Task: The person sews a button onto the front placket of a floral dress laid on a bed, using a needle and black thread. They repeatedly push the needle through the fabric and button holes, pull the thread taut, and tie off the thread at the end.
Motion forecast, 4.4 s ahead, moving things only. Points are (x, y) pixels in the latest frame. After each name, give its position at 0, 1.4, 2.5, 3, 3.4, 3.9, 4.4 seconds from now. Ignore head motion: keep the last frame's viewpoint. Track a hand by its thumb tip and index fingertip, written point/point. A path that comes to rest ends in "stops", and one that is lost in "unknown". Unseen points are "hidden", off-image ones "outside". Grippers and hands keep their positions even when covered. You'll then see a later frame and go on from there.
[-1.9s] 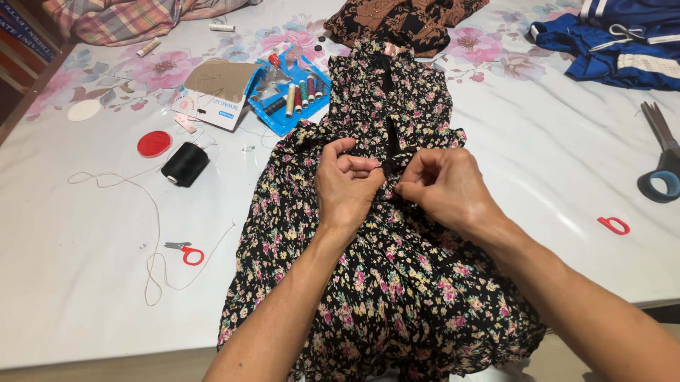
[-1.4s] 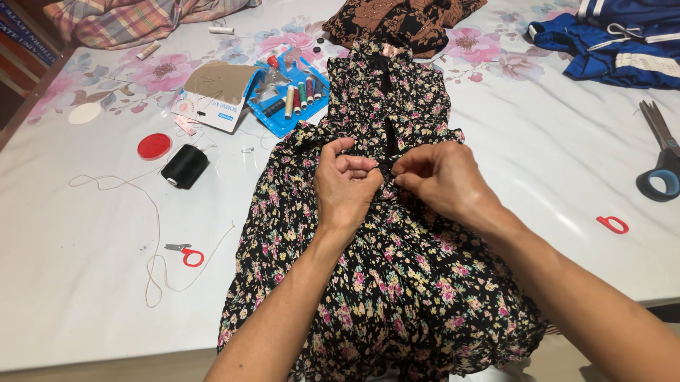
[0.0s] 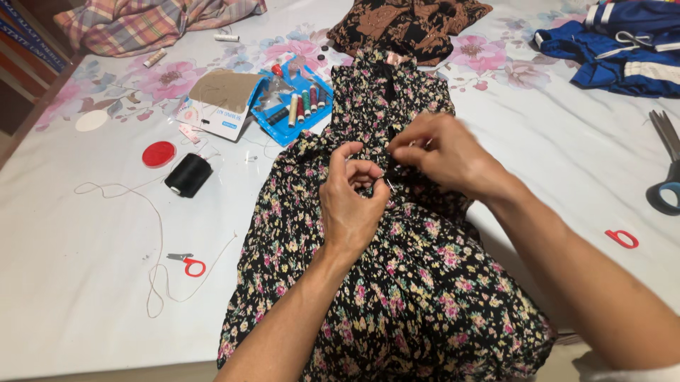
black floral dress: (387, 236) (386, 220) stops
sewing needle with black thread: (389, 184) (427, 78) (392, 166) (394, 150) (401, 125) (426, 114) (395, 148)
right hand: (398, 154)/(394, 147) (422, 54)/(423, 59) (393, 173)/(396, 168) (393, 146)/(396, 143) (402, 117)/(405, 116) (429, 114)/(427, 112) (398, 148)/(401, 146)

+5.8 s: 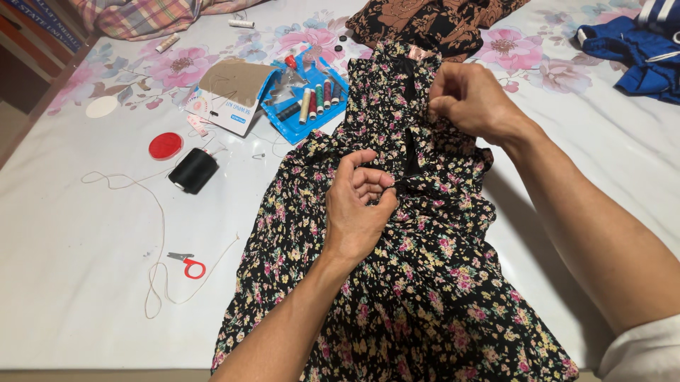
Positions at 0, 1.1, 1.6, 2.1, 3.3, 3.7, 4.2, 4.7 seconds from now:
sewing needle with black thread: (431, 108) (407, 176) (398, 174) (399, 179) (400, 180) (397, 180) (398, 179) (400, 167)
right hand: (432, 102)/(436, 103) (407, 181)/(412, 179) (397, 177)/(403, 172) (406, 181)/(401, 183) (406, 183)/(402, 185) (404, 184)/(398, 187) (401, 184)/(404, 180) (406, 169)/(397, 162)

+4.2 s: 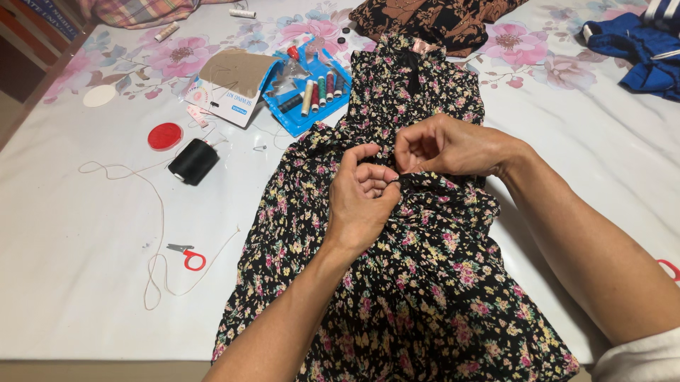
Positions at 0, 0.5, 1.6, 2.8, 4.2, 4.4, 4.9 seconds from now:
black floral dress: (397, 227) (397, 229) (395, 232) (397, 236) stops
sewing needle with black thread: (403, 173) (407, 161) (398, 183) (569, 200) (417, 196) (400, 182) (420, 208)
right hand: (406, 178)/(409, 175) (413, 163)/(403, 156) (410, 200)/(401, 178) (568, 187)/(565, 182) (426, 199)/(437, 201) (409, 187)/(422, 190) (430, 210)/(440, 213)

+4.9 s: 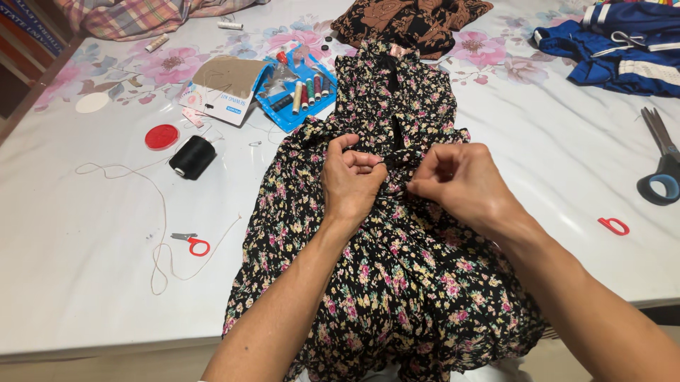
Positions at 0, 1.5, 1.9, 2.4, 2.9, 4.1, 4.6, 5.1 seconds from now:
sewing needle with black thread: (405, 186) (407, 193) (423, 233) (392, 171) (393, 171) (389, 172) stops
right hand: (413, 187)/(423, 188) (413, 192)/(426, 196) (424, 228)/(439, 231) (400, 173)/(409, 172) (402, 173)/(400, 166) (402, 176)/(400, 176) (400, 172)/(399, 177) (388, 167)/(394, 160)

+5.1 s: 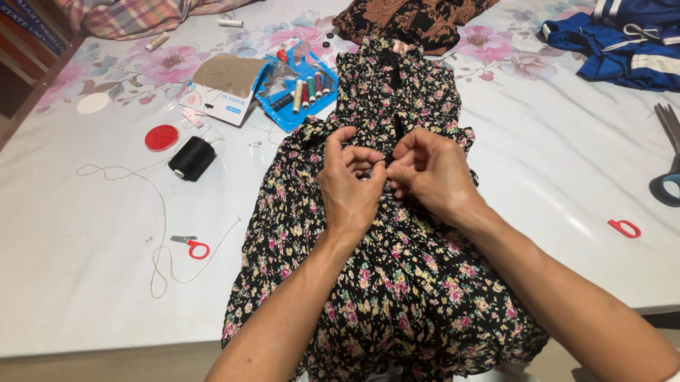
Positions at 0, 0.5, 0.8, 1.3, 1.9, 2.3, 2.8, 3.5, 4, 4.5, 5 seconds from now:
black floral dress: (387, 220) (386, 213) (388, 210) stops
sewing needle with black thread: (387, 168) (383, 156) (386, 158) (398, 86) (387, 89) (390, 152) (392, 116) (417, 81) (397, 152) (387, 132) (396, 155)
right hand: (389, 167)/(395, 160) (387, 148)/(384, 153) (391, 149)/(388, 152) (405, 69)/(402, 78) (394, 87)/(396, 87) (397, 156)/(398, 151) (394, 116)/(400, 112) (421, 79)/(424, 77) (401, 155)/(405, 151) (390, 133)/(396, 129) (399, 156)/(403, 152)

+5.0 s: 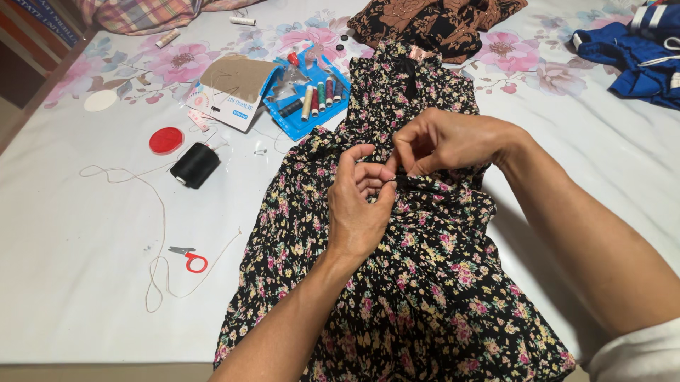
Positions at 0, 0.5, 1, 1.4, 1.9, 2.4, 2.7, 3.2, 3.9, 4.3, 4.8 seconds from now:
sewing needle with black thread: (408, 174) (409, 128) (425, 94) (409, 150) (398, 175) stops
right hand: (412, 176)/(417, 172) (411, 125)/(417, 123) (440, 89)/(432, 90) (412, 147)/(411, 141) (408, 178)/(396, 178) stops

